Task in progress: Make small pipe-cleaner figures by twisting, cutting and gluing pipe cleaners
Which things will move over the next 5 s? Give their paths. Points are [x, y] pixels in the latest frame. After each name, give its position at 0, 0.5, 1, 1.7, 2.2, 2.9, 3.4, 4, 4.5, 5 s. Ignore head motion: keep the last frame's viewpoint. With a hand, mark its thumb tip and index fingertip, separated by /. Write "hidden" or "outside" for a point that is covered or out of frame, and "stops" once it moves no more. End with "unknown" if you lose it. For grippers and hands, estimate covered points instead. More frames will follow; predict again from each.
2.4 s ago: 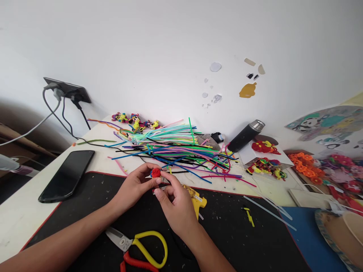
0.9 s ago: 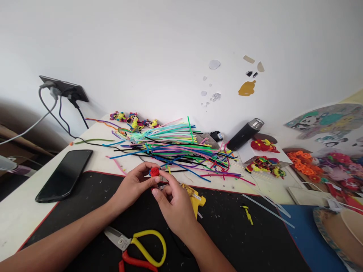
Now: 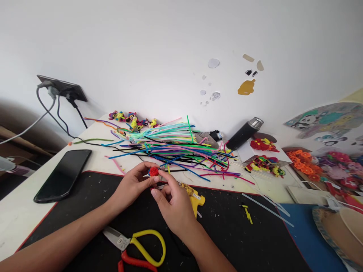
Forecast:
small pipe-cleaner figure head with red top: [154, 175] [154, 174] [154, 174] [156, 178] [159, 183] [158, 180] [155, 176] [154, 175] [157, 177] [161, 177]
left hand: [160, 176]/[158, 169] [160, 176]/[158, 169] [160, 176]/[157, 169] [160, 182]/[159, 173] [163, 189]/[163, 179] [162, 185]/[162, 176] [159, 181]/[159, 173] [156, 177]/[156, 171] [156, 182]/[160, 170] [145, 172]/[161, 166]
right hand: [154, 191]/[156, 172] [154, 191]/[156, 172] [156, 190]/[159, 172] [166, 181]/[165, 169] [167, 180]/[165, 180] [175, 179]/[176, 183] [176, 177]/[178, 187] [157, 187]/[160, 179] [159, 185]/[159, 182] [163, 186]/[161, 188]

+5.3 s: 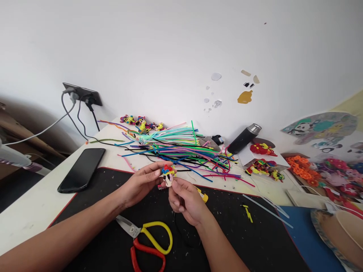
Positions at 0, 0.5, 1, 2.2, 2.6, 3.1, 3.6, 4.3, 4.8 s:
left hand: [161, 172]/[171, 164] [165, 172]/[167, 167] [164, 170]/[168, 168] [162, 168]/[167, 164] [164, 171]/[164, 166] [164, 167]/[162, 169] stops

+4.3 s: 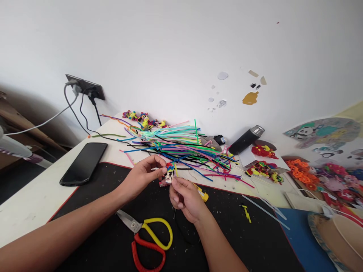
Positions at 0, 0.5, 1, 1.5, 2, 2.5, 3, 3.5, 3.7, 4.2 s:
left hand: [169, 168]/[165, 168] [169, 170]/[165, 169] [170, 171]/[165, 169] [168, 167]/[164, 168] [170, 169]/[164, 170] [169, 169]/[165, 169] [167, 167]/[171, 167] stops

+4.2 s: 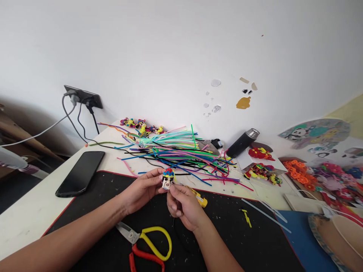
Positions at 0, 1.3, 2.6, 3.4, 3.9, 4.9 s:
left hand: [165, 178]/[167, 175] [164, 176]/[162, 168] [172, 186]/[171, 177] stops
right hand: [170, 184]/[160, 193] [175, 179]/[169, 184] [177, 179]/[177, 180] stops

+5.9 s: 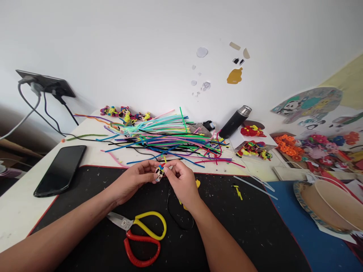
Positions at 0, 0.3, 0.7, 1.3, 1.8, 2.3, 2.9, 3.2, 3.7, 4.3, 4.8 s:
black smartphone: [61, 170] [61, 170] [61, 170] [61, 170] [67, 163] [68, 158] [67, 163] stops
left hand: [160, 176]/[162, 166] [159, 171]/[160, 164] [162, 171]/[162, 164] [145, 175]/[145, 162] [80, 164]/[64, 156] [85, 153]/[65, 153] [74, 155]/[59, 153] [25, 163]/[39, 163] [65, 169]/[46, 156] [74, 170]/[50, 152] [159, 191]/[165, 155]
right hand: [165, 168]/[163, 169] [173, 159]/[172, 161] [169, 162]/[165, 163] [168, 165]/[167, 168] [166, 167]/[169, 172] [167, 167]/[165, 168] [164, 167]/[166, 169] [161, 169]/[163, 170] [162, 168]/[163, 171] [159, 171]/[159, 173] [163, 167]/[161, 169]

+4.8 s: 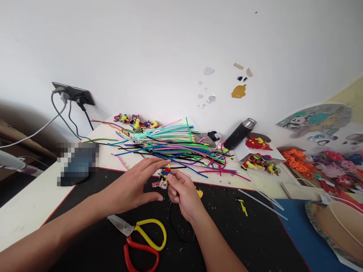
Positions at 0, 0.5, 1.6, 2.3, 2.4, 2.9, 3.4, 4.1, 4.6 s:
left hand: [162, 196]/[170, 162] [161, 189]/[171, 166] [161, 184]/[170, 170] [161, 184]/[171, 169] [161, 184]/[171, 167] [162, 182]/[167, 168] [164, 181]/[167, 168] [164, 181]/[165, 165] [164, 178]/[164, 165]
right hand: [168, 173]/[165, 175] [167, 175]/[166, 175] [168, 173]/[165, 172] [167, 174]/[166, 174] [167, 174]/[166, 174] [170, 172]/[167, 171] [170, 171]/[168, 170] [175, 168]/[170, 170] [178, 166]/[175, 168]

